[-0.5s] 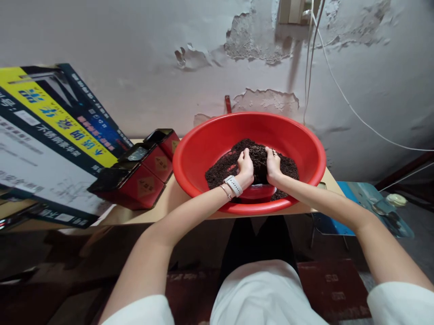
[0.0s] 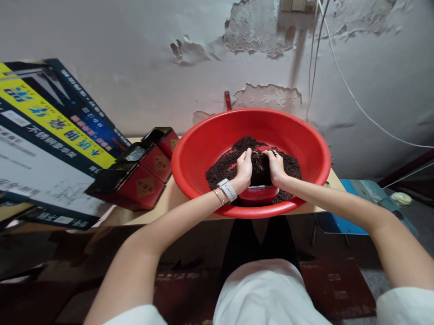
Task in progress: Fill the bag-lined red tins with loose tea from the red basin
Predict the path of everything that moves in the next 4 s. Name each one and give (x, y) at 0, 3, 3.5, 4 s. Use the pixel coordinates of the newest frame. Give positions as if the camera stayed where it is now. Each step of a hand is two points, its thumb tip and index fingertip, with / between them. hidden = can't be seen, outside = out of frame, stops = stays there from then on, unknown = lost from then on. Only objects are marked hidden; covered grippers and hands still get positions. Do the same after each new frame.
right hand: (265, 152)/(264, 154) (249, 138)/(248, 139) (258, 131)/(255, 133) (267, 150)/(264, 151)

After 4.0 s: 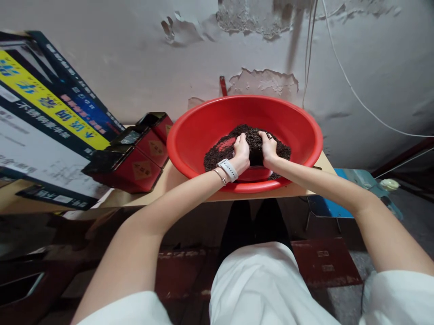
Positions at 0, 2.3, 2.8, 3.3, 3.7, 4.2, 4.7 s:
left hand: (243, 133)/(249, 132) (238, 141)/(235, 142) unknown
right hand: (261, 132)/(258, 134) (260, 142)/(268, 139) (245, 130)/(245, 130) (250, 118)/(249, 118) (256, 131)/(255, 131) (255, 134)/(256, 133) (257, 136)/(258, 142)

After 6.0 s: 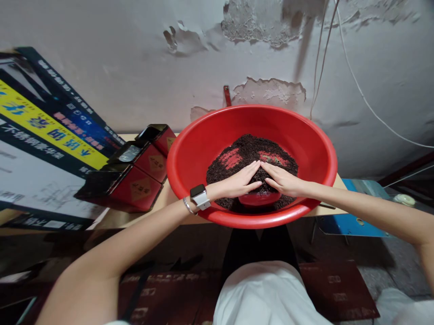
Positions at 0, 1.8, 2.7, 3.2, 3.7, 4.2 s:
clear plastic liner bag: hidden (252, 185) (259, 181) (259, 168) (258, 162) (256, 163)
left hand: (261, 184)/(260, 164) (245, 171)/(245, 175) (245, 169)/(239, 171) (241, 162)/(236, 158) (232, 160)/(230, 159) (235, 143)/(227, 156)
right hand: (265, 180)/(257, 164) (246, 183)/(245, 178) (268, 168)/(275, 173) (279, 155)/(279, 150) (285, 156)/(286, 153) (278, 148)/(282, 153)

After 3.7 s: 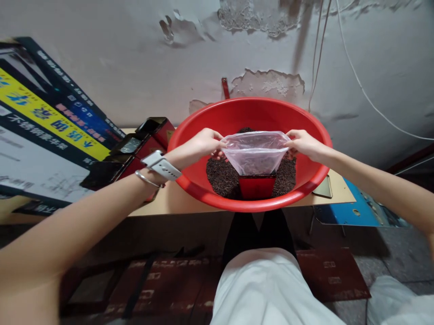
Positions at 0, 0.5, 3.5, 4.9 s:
clear plastic liner bag: (256, 152) (254, 153) (258, 174) (264, 172)
black tin lid: (323, 188) (323, 188) (323, 188) (330, 183)
left hand: (230, 149)/(228, 148) (233, 133)/(225, 145) (256, 167)/(256, 171) (269, 164)/(271, 163)
right hand: (282, 146)/(283, 142) (275, 138)/(279, 143) (262, 170)/(258, 166) (333, 188)/(333, 187)

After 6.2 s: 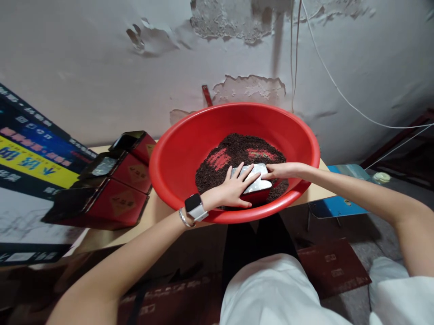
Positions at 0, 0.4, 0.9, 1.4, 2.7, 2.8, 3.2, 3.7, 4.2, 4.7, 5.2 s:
red tea tin: (255, 190) (252, 191) (249, 180) (428, 88) (337, 194) stops
red tea tin: (102, 205) (102, 205) (102, 205) (102, 205) (102, 205) (100, 206) (101, 215) (180, 201) (248, 188) (244, 183) (244, 158)
black tin lid: (270, 171) (260, 166) (248, 160) outside (351, 185) stops
black tin lid: (73, 200) (73, 200) (73, 200) (73, 200) (73, 200) (67, 200) (60, 208) (164, 188) (246, 172) (242, 172) (242, 144)
left hand: (249, 204)/(260, 172) (253, 197)/(258, 168) (222, 162)/(216, 145) (218, 177)/(210, 167) (128, 201)/(117, 199) (113, 206)/(94, 204) (95, 205)/(85, 214) unknown
right hand: (261, 176)/(263, 172) (261, 183)/(252, 161) (260, 177)/(257, 151) (419, 108)/outside unknown

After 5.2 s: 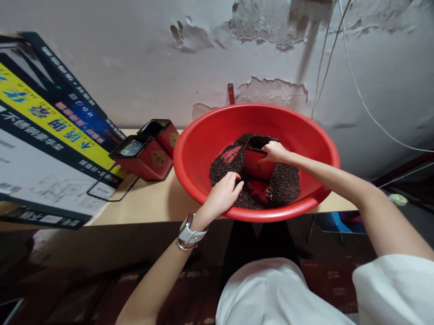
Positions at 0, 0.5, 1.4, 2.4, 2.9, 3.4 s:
red tea tin: (261, 158) (275, 163) (259, 184) (265, 183) stops
black tin lid: (262, 144) (279, 152) (259, 175) (352, 184) (333, 183) hidden
left hand: (242, 181)/(242, 181) (240, 180)/(240, 179) (236, 176)/(238, 175) (259, 179)/(262, 182) (263, 174)/(260, 178) (266, 154)/(259, 164)
right hand: (259, 163)/(266, 155) (275, 172)/(280, 165) (264, 195)/(268, 188) (360, 194)/(359, 193) (344, 185)/(339, 180) (273, 175)/(275, 172)

